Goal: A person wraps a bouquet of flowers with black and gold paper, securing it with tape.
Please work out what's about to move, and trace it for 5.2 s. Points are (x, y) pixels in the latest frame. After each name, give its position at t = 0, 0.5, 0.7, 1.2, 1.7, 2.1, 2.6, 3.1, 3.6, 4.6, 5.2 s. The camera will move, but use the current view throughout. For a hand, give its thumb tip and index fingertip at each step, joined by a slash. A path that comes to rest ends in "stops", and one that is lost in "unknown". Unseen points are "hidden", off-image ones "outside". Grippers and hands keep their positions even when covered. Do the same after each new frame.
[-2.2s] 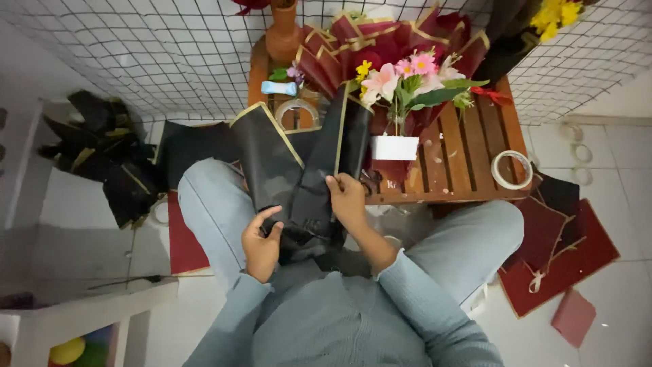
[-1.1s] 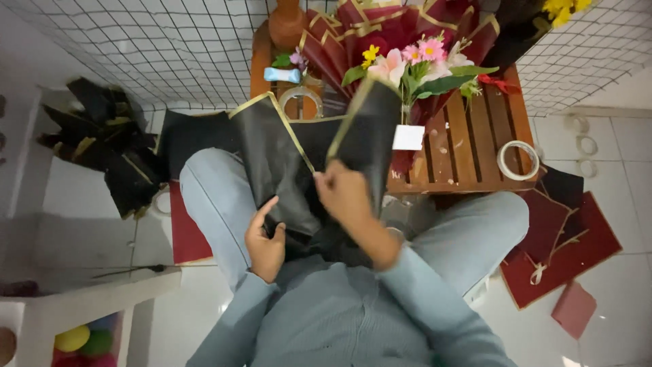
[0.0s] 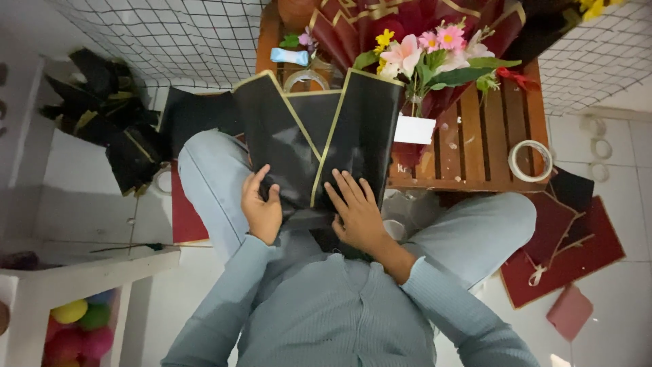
black wrapping paper with gold trim: (318, 151) (316, 146) (318, 143) (328, 141) (323, 143) (319, 150) (321, 150) (316, 145) (317, 150) (321, 146) (369, 128)
flower bouquet in maroon wrap: (418, 56) (418, 56) (418, 56) (418, 56) (418, 56) (418, 56) (421, 51) (423, 44) (402, 42) (445, 1) (512, 12)
left hand: (275, 185)/(267, 162) (315, 212)/(307, 173) (302, 199)/(308, 168) (308, 193)/(317, 164) (321, 212)/(333, 176) (315, 225)/(329, 179) (318, 201)/(332, 179) (316, 202)/(337, 180) (317, 203)/(339, 181) (319, 205)/(346, 179) (381, 182)/(400, 160)
right hand: (340, 213)/(325, 183) (339, 207)/(329, 174) (340, 204)/(334, 169) (341, 195)/(338, 160) (341, 209)/(341, 159) (421, 131)/(449, 126) (403, 119)/(429, 123) (382, 112)/(414, 104) (384, 118)/(415, 98) (449, 88)/(482, 54) (525, 117)/(519, 116)

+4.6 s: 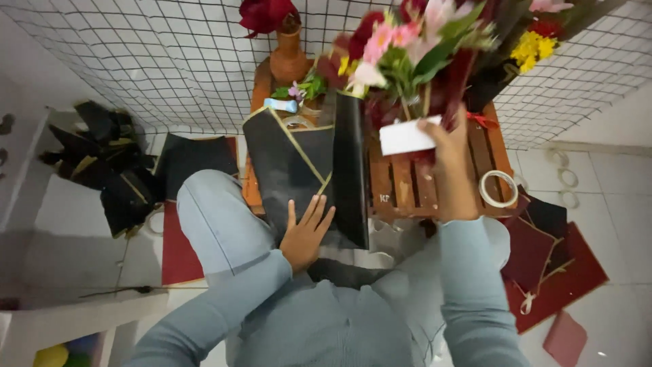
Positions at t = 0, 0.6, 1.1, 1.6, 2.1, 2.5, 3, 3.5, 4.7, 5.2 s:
black wrapping paper with gold trim: (311, 178) (354, 162) (331, 188) (336, 197) (332, 192) (333, 195) (334, 195) (342, 189) (351, 206) (358, 224)
flower bouquet in maroon wrap: (407, 61) (457, 70) (384, 145) (384, 146) (380, 150) (381, 150) stops
left hand: (309, 233)/(334, 207) (367, 211)/(382, 190) (377, 219)/(382, 200) (331, 214)/(327, 189) (339, 215)/(321, 200) (336, 208)/(323, 209) (333, 201)/(321, 188) (356, 197)/(345, 201) (353, 218)/(350, 222) (354, 214)/(343, 209)
right hand: (419, 126)/(444, 99) (483, 150)/(479, 149) (397, 195)/(404, 185) (394, 193)/(401, 191) (386, 196)/(403, 198) (415, 213)/(435, 211) (411, 211)/(412, 213) (393, 210)/(400, 208) (377, 226)/(379, 228) (381, 218)/(401, 219)

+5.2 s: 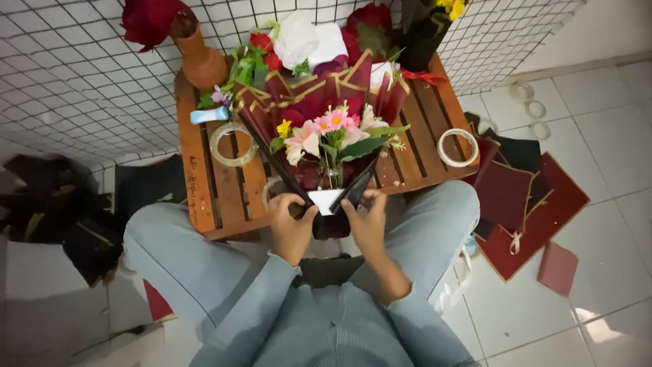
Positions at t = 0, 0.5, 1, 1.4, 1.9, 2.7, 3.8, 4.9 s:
black wrapping paper with gold trim: (321, 212) (326, 211) (329, 214) (330, 206) (333, 207) (328, 182) (272, 170) (238, 175)
flower bouquet in maroon wrap: (326, 135) (326, 132) (325, 125) (334, 123) (344, 120) (363, 125) (407, 116) (400, 112)
left hand: (313, 205)/(301, 202) (324, 204)/(297, 179) (323, 207)/(293, 173) (328, 208)/(295, 173) (325, 203)/(288, 167) (330, 192)/(316, 174) (238, 197)/(212, 177) (242, 245)/(225, 198)
right hand: (344, 199)/(364, 195) (337, 197)/(359, 171) (343, 196)/(356, 169) (349, 204)/(361, 179) (357, 204)/(370, 178) (410, 190)/(439, 163) (391, 186)/(437, 161) (292, 194)/(291, 165)

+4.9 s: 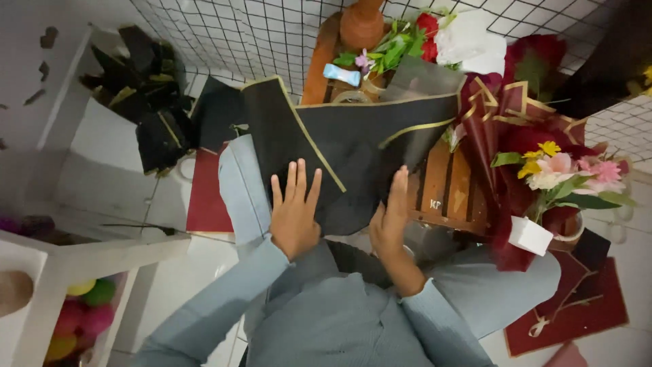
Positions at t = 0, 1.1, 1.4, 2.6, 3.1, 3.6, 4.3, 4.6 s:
black wrapping paper with gold trim: (341, 153) (307, 163) (299, 159) (307, 153) (304, 151) (359, 151) (367, 161) (366, 159)
left hand: (307, 218)/(318, 169) (228, 207)/(188, 212) (235, 217)/(202, 203) (297, 210)/(288, 185) (287, 223)/(289, 182) (333, 204)/(344, 188) (330, 206)/(340, 177) (322, 208)/(342, 175)
right hand: (384, 196)/(404, 170) (427, 197)/(425, 198) (386, 190)/(402, 162) (340, 197)/(349, 166) (355, 224)/(349, 173) (407, 223)/(398, 194) (413, 226)/(415, 192) (410, 205)/(428, 175)

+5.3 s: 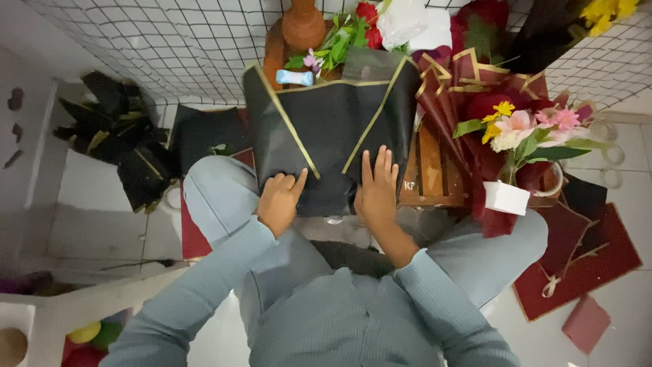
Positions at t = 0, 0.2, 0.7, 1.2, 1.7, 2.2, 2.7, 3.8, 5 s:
black wrapping paper with gold trim: (328, 143) (329, 142) (327, 141) (326, 143) (325, 142) (327, 143) (325, 142) (298, 137) (286, 154)
clear tape roll: hidden hidden hidden hidden hidden (421, 184) (426, 167) (371, 105) (310, 111)
left hand: (291, 192)/(307, 168) (288, 190)/(308, 168) (337, 205)/(344, 169) (336, 216)/(340, 173) (333, 206)/(339, 171) (332, 203)/(339, 171) (332, 203)/(339, 172) (326, 202)/(318, 185) (335, 198)/(330, 182)
right hand: (361, 182)/(366, 152) (340, 186)/(357, 153) (345, 186)/(354, 155) (404, 184)/(396, 173) (386, 194)/(383, 180) (429, 203)/(428, 203) (435, 192)/(431, 186) (354, 121)/(359, 110) (304, 134)/(303, 127)

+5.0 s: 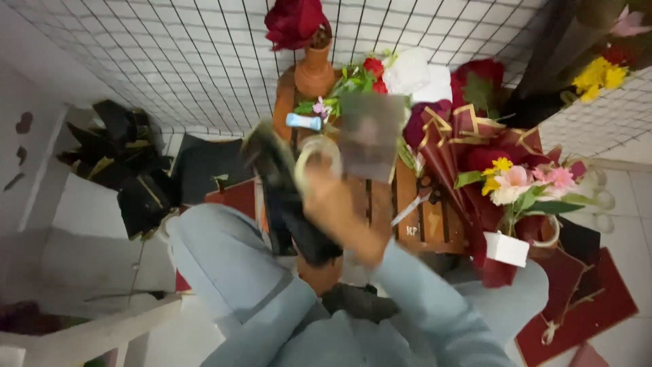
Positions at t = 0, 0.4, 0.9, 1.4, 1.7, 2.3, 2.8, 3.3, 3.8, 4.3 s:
black wrapping paper with gold trim: (290, 199) (270, 200) (306, 184) (304, 179) (301, 186) (301, 182) (299, 169) (337, 190) (332, 192) (326, 187)
clear tape roll: (318, 163) (301, 220) (346, 152) (357, 141) (325, 142) (369, 117) (307, 251) (405, 195) (392, 243) (409, 179)
clear tape roll: hidden (316, 151) hidden hidden hidden (356, 112) (269, 264) (399, 201) (374, 235) (397, 169)
small translucent gray sheet with gold edge: (370, 135) (370, 135) (370, 135) (385, 140) (382, 142) (370, 176) (370, 176) hidden hidden hidden
left hand: (336, 246)/(332, 229) (338, 250)/(334, 231) (336, 257)/(337, 226) (337, 247)/(335, 250) (339, 243)/(338, 227) (341, 246)/(332, 223) (334, 254)/(331, 237) (337, 259)/(337, 222) (344, 221)/(325, 205) (337, 217)/(330, 207)
right hand: (311, 185)/(310, 178) (293, 227)/(293, 236) (348, 166)/(348, 158) (354, 146)/(359, 128) (343, 173)/(328, 150) (390, 142)/(378, 118) (302, 259)/(291, 266) (406, 225)/(405, 201) (391, 257)/(382, 249) (402, 192)/(397, 181)

